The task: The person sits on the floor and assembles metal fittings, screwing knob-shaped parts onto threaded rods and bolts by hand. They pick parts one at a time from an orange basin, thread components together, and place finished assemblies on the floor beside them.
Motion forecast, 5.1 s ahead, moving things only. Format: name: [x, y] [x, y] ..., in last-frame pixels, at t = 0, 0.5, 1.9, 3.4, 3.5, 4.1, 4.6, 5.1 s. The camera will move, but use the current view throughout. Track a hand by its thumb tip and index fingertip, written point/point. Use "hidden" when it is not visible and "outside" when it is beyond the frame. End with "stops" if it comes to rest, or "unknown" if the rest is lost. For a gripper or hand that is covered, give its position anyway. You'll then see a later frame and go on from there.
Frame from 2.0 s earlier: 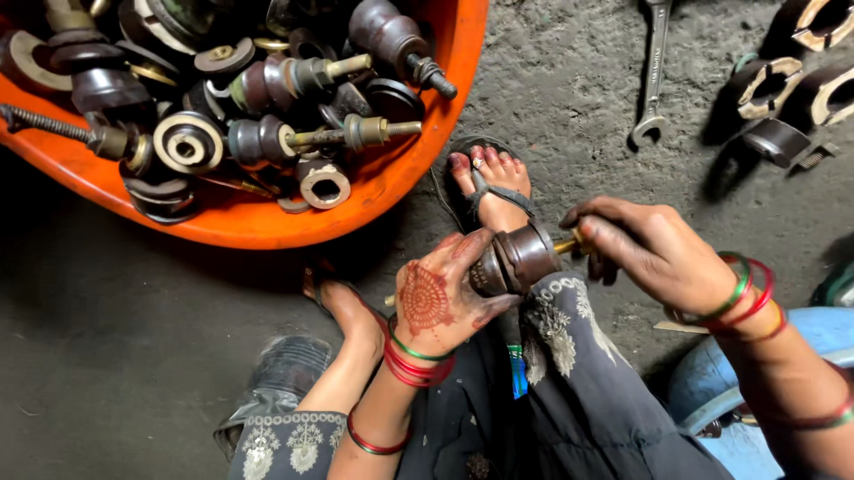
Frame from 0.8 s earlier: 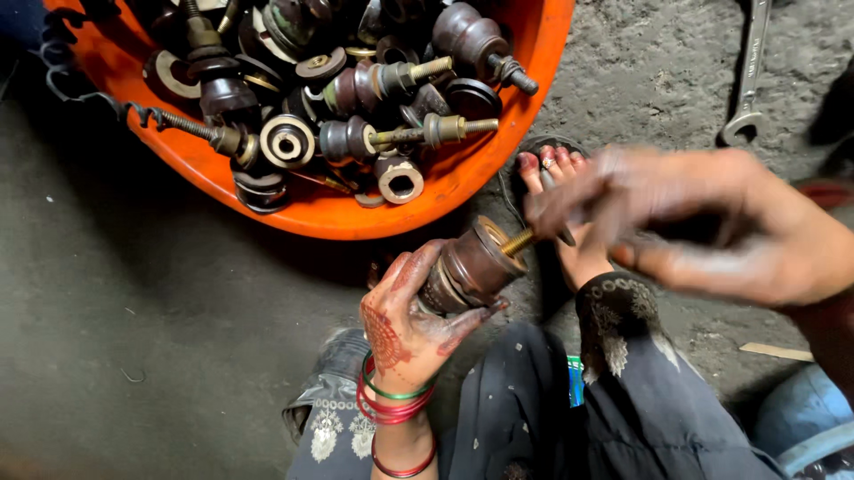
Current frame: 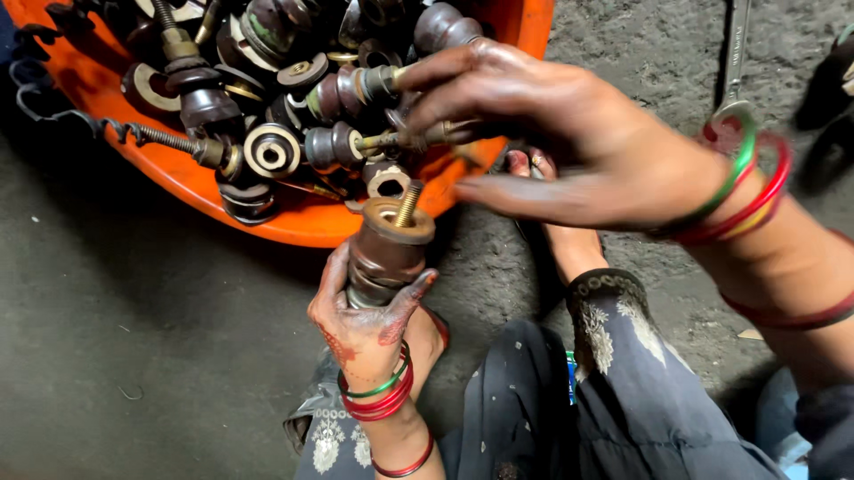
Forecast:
long brass threaded rod: [395, 237] [414, 236] [465, 277] hidden [731, 7] stops
round brass disc nut: [470, 157] [334, 28] stops
brown ceramic collar: [394, 235] [409, 198] [389, 85] hidden hidden hidden hidden hidden
dark brown ceramic bushing: [375, 280] [416, 246] [493, 119] [472, 210] [517, 229] [520, 257] [554, 317] [415, 209]
left hand: [432, 277]/[368, 237] [431, 264]/[410, 220] [504, 315]/[415, 230] [420, 197]/[459, 175] [463, 211]/[487, 189] [494, 267]/[480, 228] [534, 326]/[512, 264] [384, 215]/[400, 190]
right hand: [435, 196]/[401, 147] [476, 234]/[470, 166] [468, 145]/[455, 87] [523, 284]/[539, 163] [500, 275]/[513, 173] [538, 263]/[507, 205] [541, 200]/[517, 186] [595, 146]/[570, 167]

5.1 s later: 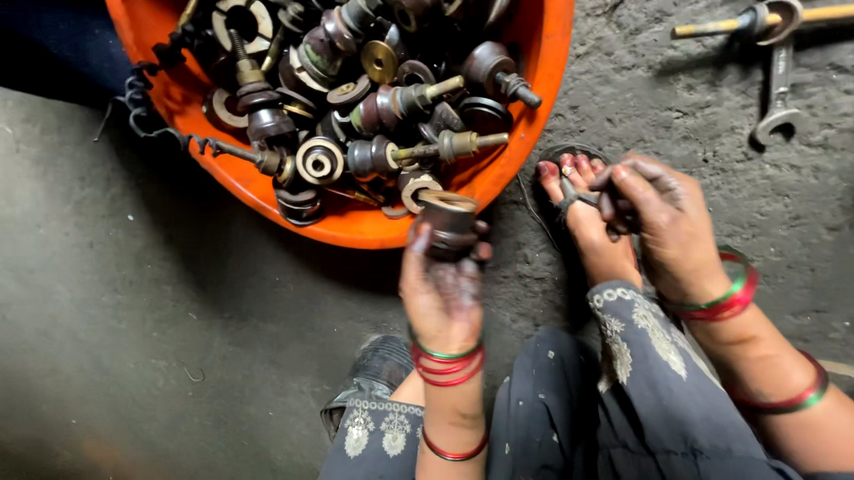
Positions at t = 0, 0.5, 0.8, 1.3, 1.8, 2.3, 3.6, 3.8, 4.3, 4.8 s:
dark brown ceramic bushing: [447, 224] [312, 20] hidden hidden hidden hidden hidden hidden hidden hidden
brown knob-shaped insulator: hidden hidden hidden hidden outside outside [740, 185] [847, 251] hidden hidden
brown knob-shaped insulator: hidden hidden hidden hidden hidden hidden outside outside [575, 82] [754, 190]
left hand: [418, 229]/[434, 206] [410, 161]/[391, 136] outside outside [664, 251]/[686, 189] [415, 115]/[378, 81] [646, 224]/[677, 131] [478, 69]/[465, 38] [433, 41]/outside [737, 248]/[764, 172]
right hand: [620, 169]/[597, 188] [629, 173]/[608, 192] [638, 174]/[618, 189] [627, 180]/[611, 189] [799, 183]/outside [723, 108]/[775, 54] [763, 148]/[725, 138] [842, 228]/[847, 221] [819, 236]/[829, 217] [816, 176]/[729, 145]

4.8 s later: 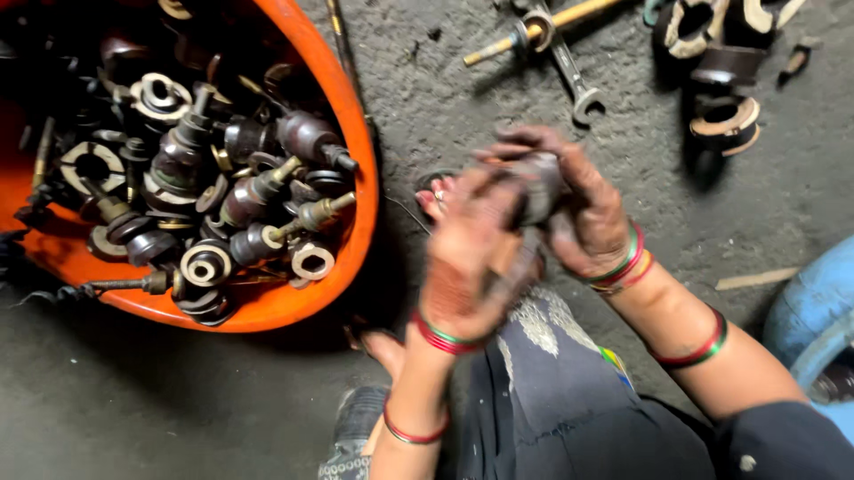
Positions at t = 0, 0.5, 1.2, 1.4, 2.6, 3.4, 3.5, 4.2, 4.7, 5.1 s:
brass threaded rod with nuts: hidden hidden [114, 287] [225, 287] [261, 332] [282, 339] [281, 344] [277, 349] stops
glossy brown knob-shaped insulator: [177, 163] [166, 195] [148, 246] [252, 255] [267, 325] [283, 337] stops
dark collar with white slotted face: hidden hidden [188, 199] [315, 221] [311, 285] [333, 305] [335, 307] [338, 308] [338, 298] [341, 295]
flat brown washer: hidden hidden hidden hidden [285, 308] [306, 321] [309, 325] [311, 326] [313, 320] [317, 318]
flat brown washer: hidden hidden hidden hidden [330, 268] [357, 294] [352, 295] [358, 298] [357, 287] [359, 283]
small brass nut: hidden hidden hidden hidden hidden [330, 292] [334, 291] [355, 285] [366, 282] [366, 279]
left hand: [532, 242]/[512, 179] [233, 123]/[177, 87] [55, 346]/[65, 318] [151, 338]/[170, 307] [194, 386]/[211, 360] [204, 386]/[225, 364] [204, 386]/[226, 366] [197, 396]/[220, 376] [192, 405]/[220, 379] [195, 403]/[220, 377]
right hand: [578, 159]/[517, 147] [730, 79]/[723, 77] [622, 127]/[622, 126] [483, 193]/[477, 166] [356, 285]/[318, 259] [340, 285]/[294, 258] [355, 302]/[308, 300] [362, 314]/[355, 301] [364, 280]/[351, 265] [380, 290]/[356, 273]

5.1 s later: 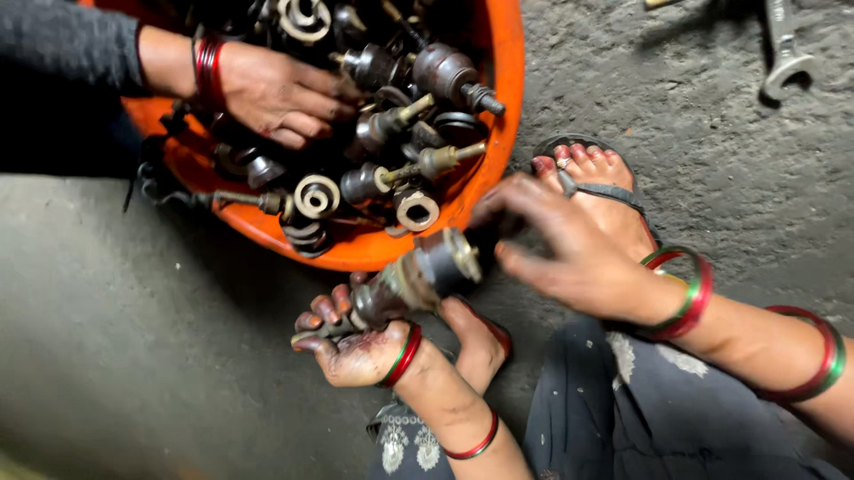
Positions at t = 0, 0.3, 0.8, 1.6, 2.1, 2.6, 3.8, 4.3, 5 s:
brass threaded rod with nuts: [367, 307] [369, 308] [370, 314] [376, 315] [376, 321] stops
glossy brown knob-shaped insulator: [382, 297] [385, 298] [384, 305] [385, 309] [389, 313] [388, 312] [387, 318] [392, 315] [395, 314]
dark collar with white slotted face: [440, 264] [442, 263] [442, 272] [448, 281] [451, 281] [445, 284] [446, 280] [451, 277] [453, 275]
flat brown washer: [412, 283] [420, 278] [416, 286] [420, 294] [426, 294] hidden [419, 296] [428, 290] [430, 287]
flat brown washer: [462, 255] [464, 255] [463, 265] [470, 272] [475, 273] [472, 279] [472, 271] [476, 268] [476, 265]
small brass nut: [470, 252] [469, 252] [471, 264] [478, 270] [483, 271] [478, 278] [479, 270] [485, 261] [491, 260]
left hand: [289, 344]/[314, 323] [290, 350]/[314, 330] [287, 352]/[312, 334] [296, 346]/[319, 333] [298, 355]/[321, 339] [300, 349]/[323, 336] [291, 366]/[316, 348] [298, 366]/[323, 349] [299, 368]/[321, 348]
right hand: [503, 270]/[479, 246] [498, 269]/[469, 247] [482, 272]/[477, 255] [505, 270]/[480, 247] [513, 285]/[477, 255] [546, 262]/[511, 252] [502, 269]/[485, 254] [492, 272]/[484, 252] [498, 275]/[490, 256]

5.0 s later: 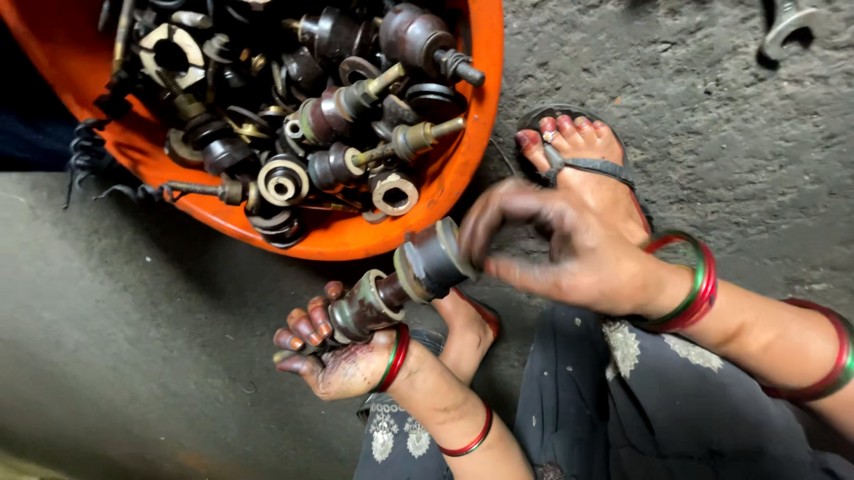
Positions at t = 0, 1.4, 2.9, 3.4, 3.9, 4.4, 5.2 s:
brass threaded rod with nuts: [358, 315] [356, 323] [373, 306] [344, 300] [521, 183] [501, 190] [600, 172]
glossy brown knob-shaped insulator: [372, 303] [369, 311] [381, 301] [357, 289] [575, 157] [538, 172] [643, 192]
dark collar with white slotted face: [432, 259] [433, 267] [486, 218] [462, 198] [685, 58] [647, 22] [647, 22]
flat brown washer: [408, 273] [405, 281] [434, 279] [403, 251] [626, 133] [599, 52] [599, 52]
flat brown washer: [456, 248] [459, 258] hidden hidden hidden [670, 72] [670, 72]
left hand: [271, 366]/[295, 344] [266, 371]/[293, 353] [282, 348]/[306, 334] [253, 366]/[280, 340] [446, 229]/[476, 192] [410, 230]/[437, 202] [576, 165]/[591, 146]
right hand: [475, 262]/[466, 241] [480, 255]/[464, 229] [472, 219]/[461, 190] [464, 216]/[442, 158] [692, 56]/[687, 33] [631, 139]/[654, 53] [614, 233]/[602, 145]

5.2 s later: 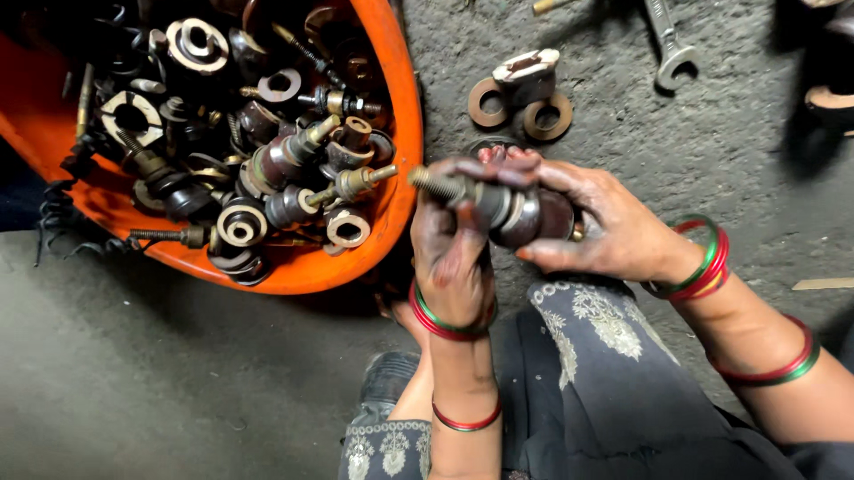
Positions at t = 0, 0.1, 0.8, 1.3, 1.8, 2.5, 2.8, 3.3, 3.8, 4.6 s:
brass threaded rod with nuts: [487, 207] [465, 225] [419, 242] [362, 301] [347, 318] [555, 294] [536, 287] [466, 262] [445, 256] [676, 56]
glossy brown knob-shaped insulator: [536, 219] [525, 230] [502, 261] [561, 267] [669, 228] [626, 258] [615, 274] [620, 201] [775, 40] hidden
small round metal cap: hidden hidden hidden [528, 265] [669, 225] [596, 247] [584, 267] [485, 112] stops
left hand: [461, 204]/[482, 184] [432, 229]/[457, 204] [329, 221]/[396, 257] [234, 376]/[289, 322] [182, 348]/[255, 359] [627, 277]/[595, 213] [578, 280]/[575, 230] [455, 214]/[443, 172] [338, 273]/[388, 225] [403, 271]/[398, 270]
right hand: [526, 253]/[510, 176] [514, 269]/[495, 186] [498, 308]/[489, 252] [564, 305]/[548, 237] [631, 279]/[624, 229] [603, 283]/[618, 230] [598, 300]/[609, 244] [610, 205]/[593, 190] [776, 88]/[790, 67] [657, 62]/[666, 63]

